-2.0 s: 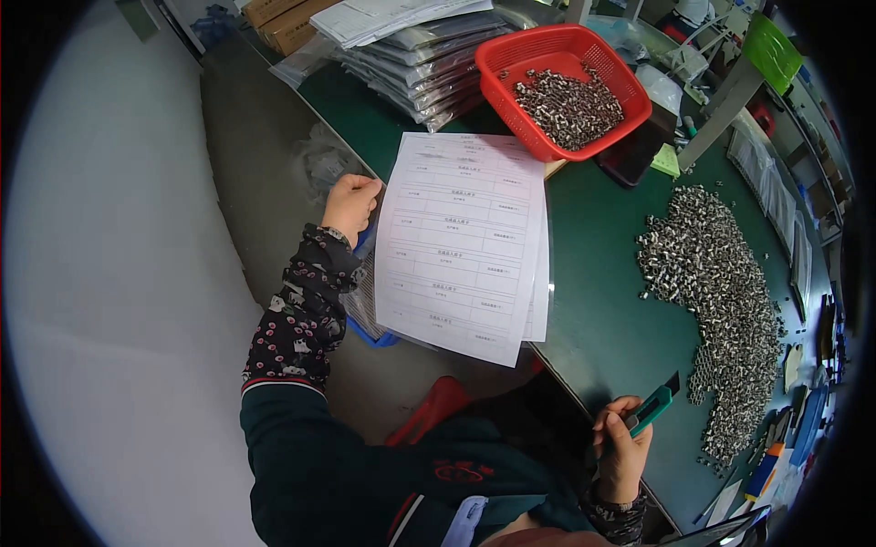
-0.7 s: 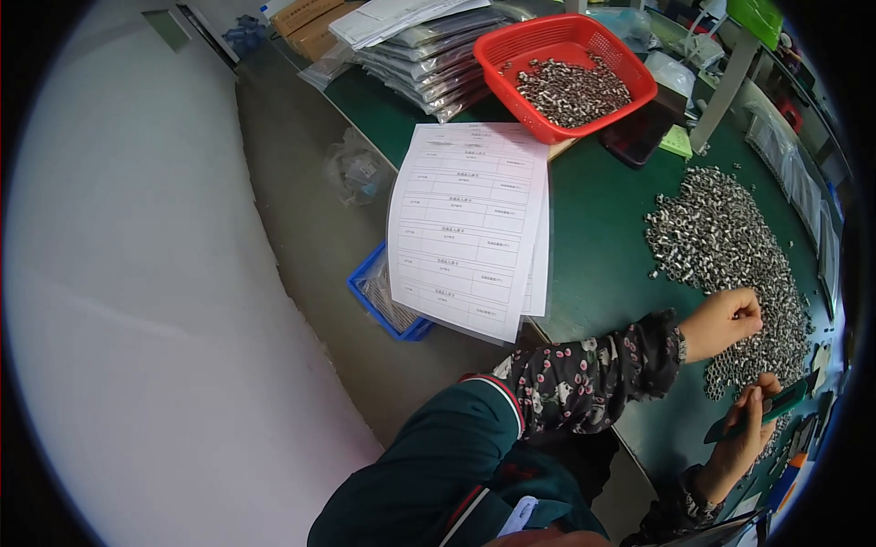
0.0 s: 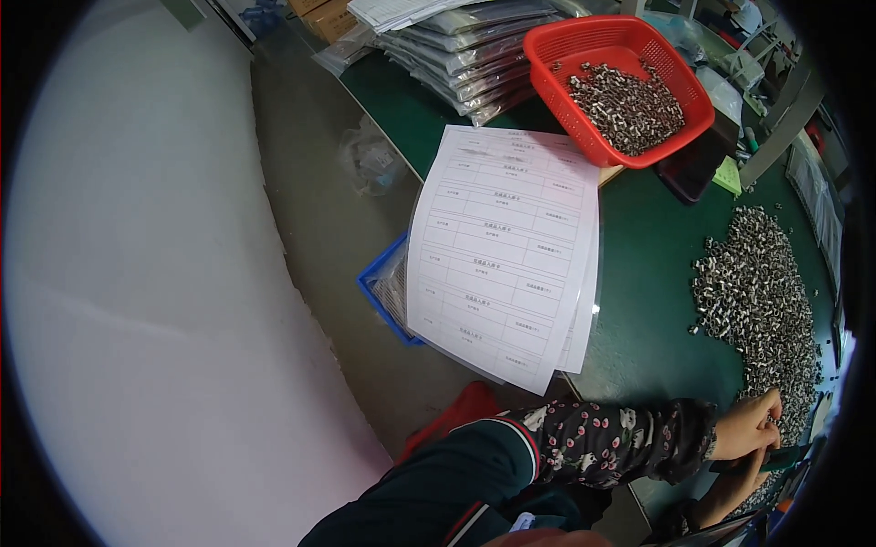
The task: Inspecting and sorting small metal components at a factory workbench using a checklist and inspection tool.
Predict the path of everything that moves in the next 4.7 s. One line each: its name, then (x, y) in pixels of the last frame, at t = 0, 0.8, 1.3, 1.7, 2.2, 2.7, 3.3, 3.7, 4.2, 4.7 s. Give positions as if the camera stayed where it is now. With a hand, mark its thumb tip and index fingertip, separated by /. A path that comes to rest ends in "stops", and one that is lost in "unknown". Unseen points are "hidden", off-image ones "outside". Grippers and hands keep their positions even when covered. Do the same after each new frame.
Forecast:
teal utility knife: (780, 458) (769, 466) (770, 467) (770, 465) (775, 472) (772, 475) stops
left hand: (771, 433)/(774, 412) (769, 435)/(771, 423) (771, 436)/(761, 429) (770, 433)/(758, 432) (774, 439)/(758, 446) stops

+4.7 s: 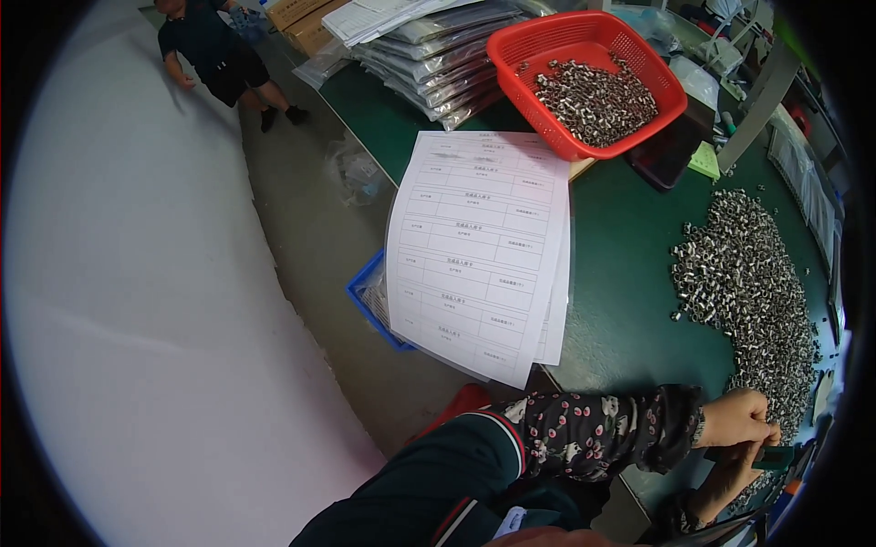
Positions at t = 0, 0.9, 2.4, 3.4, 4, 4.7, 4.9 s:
teal utility knife: (768, 458) (765, 452) (542, 200) (515, 193) (515, 206) (506, 231) (504, 235)
left hand: (768, 428)/(751, 430) (767, 427)/(752, 431) (704, 411)/(701, 420) (334, 307)/(348, 313) (331, 314)/(345, 311) stops
right hand: (762, 438)/(767, 420) (756, 439)/(760, 419) (578, 231)/(573, 198) (557, 222)/(540, 184) (558, 234)/(541, 195) (535, 243)/(522, 206) (530, 246)/(524, 222)

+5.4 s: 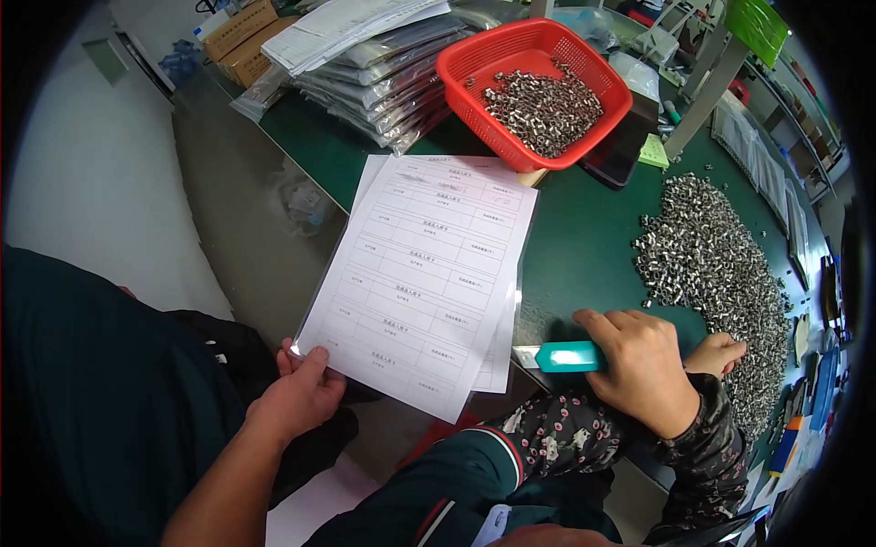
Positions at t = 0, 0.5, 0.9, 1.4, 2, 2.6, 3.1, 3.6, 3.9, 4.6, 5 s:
teal utility knife: (571, 357) (716, 394) (755, 406) (770, 402) (775, 408) (778, 399) (770, 419) (768, 402) (616, 350) (531, 281) (518, 279)
left hand: (312, 360)/(328, 353) (740, 344)/(740, 348) (737, 371)/(740, 365) (753, 379)/(742, 384) (756, 395)/(739, 401) (756, 384)/(747, 387) (750, 400)/(741, 399) (739, 375)/(736, 376) (450, 323)/(460, 324) (327, 357)/(330, 353) (333, 360)/(336, 354)
right hand: (598, 361)/(594, 323) (718, 393)/(730, 357) (746, 398)/(759, 377) (751, 392)/(759, 372) (751, 394)/(750, 397) (764, 385)/(761, 375) (752, 399)/(746, 395) (751, 384)/(757, 365) (641, 374)/(647, 339) (561, 308)/(561, 279) (555, 308)/(554, 278)

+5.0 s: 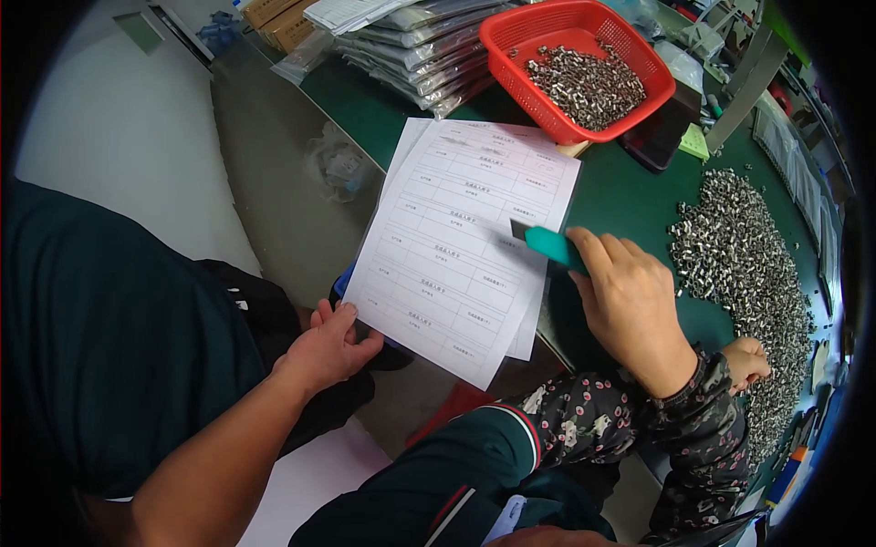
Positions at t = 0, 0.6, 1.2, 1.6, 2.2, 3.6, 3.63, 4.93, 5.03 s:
teal utility knife: (552, 246) (754, 362) (784, 404) (781, 407) (770, 410) (786, 398) (790, 387) (663, 267) (636, 271)
left hand: (357, 318)/(361, 311) (685, 358)/(685, 355) (767, 380)/(757, 396) (765, 398)/(752, 398) (757, 403)/(746, 400) (760, 371)/(756, 374) (760, 367)/(757, 370) (767, 354)/(758, 356) (767, 352)/(758, 356)
right hand: (587, 281)/(588, 249) (748, 387)/(767, 340) (762, 398)/(769, 383) (752, 395)/(759, 398) (743, 404)/(752, 404) (777, 390)/(774, 378) (782, 385)/(777, 370) (650, 288)/(654, 262) (640, 297)/(643, 274)

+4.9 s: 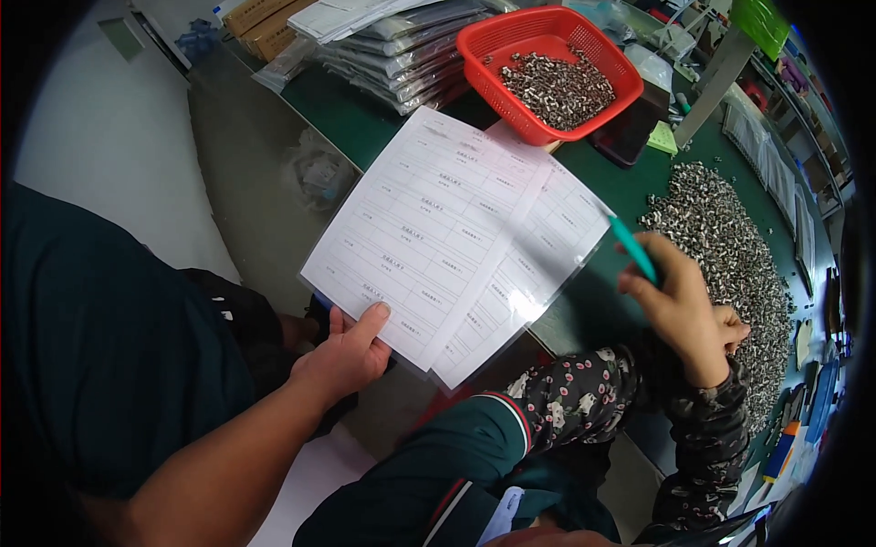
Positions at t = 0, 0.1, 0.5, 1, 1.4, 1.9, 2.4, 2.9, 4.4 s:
teal utility knife: (634, 250) (608, 256) (646, 298) (735, 286) (570, 422) (749, 344) (738, 357) (744, 354) (728, 357)
small metal ring: hidden hidden hidden hidden hidden (737, 309) (729, 307) (727, 312) (713, 321)
left hand: (745, 331)/(737, 334) (746, 329)/(737, 334) (747, 331)/(740, 335) (741, 327)/(736, 329) (737, 324)/(733, 324) (731, 299)/(732, 305) (727, 297)/(728, 300) (726, 292)/(726, 306) (726, 302)/(710, 322)
right hand: (622, 270)/(625, 246) (613, 280)/(615, 258) (645, 321)/(652, 298) (725, 318)/(733, 286) (615, 418)/(609, 391) (744, 357)/(758, 343) (734, 375)/(746, 359) (739, 373)/(752, 356) (726, 377)/(734, 361)

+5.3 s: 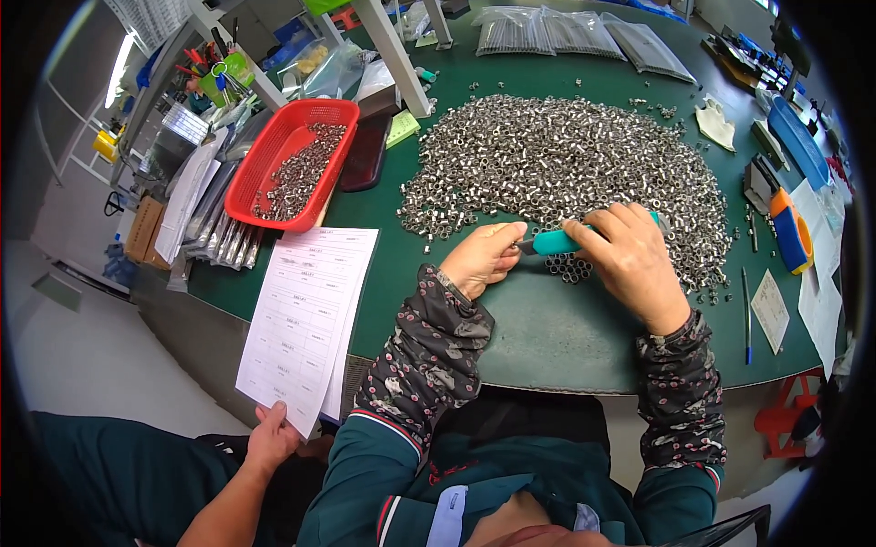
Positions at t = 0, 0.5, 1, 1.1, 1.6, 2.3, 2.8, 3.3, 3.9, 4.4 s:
teal utility knife: (560, 242) (561, 241) (610, 218) (605, 220) (538, 246) (526, 260) (526, 258) (525, 256) (529, 258) (535, 249)
small metal ring: (521, 245) (504, 227) (484, 209) (476, 214) (478, 218) (485, 237) (485, 240) (487, 243) (489, 244) (481, 241)
left hand: (524, 225)/(515, 245) (535, 228)/(528, 248) (469, 201)/(483, 214) (463, 207)/(470, 215) (464, 220)/(469, 215) (473, 228)/(482, 235) (475, 230)/(482, 239) (477, 230)/(484, 241) (482, 233)/(483, 247) (470, 225)/(481, 246)
right hand: (594, 248)/(578, 226) (606, 247)/(588, 225) (622, 186)/(592, 179) (613, 192)/(585, 184) (552, 266)/(549, 242) (540, 279)/(538, 256) (544, 276)/(542, 249) (547, 274)/(545, 246) (551, 275)/(548, 245) (556, 270)/(555, 237)

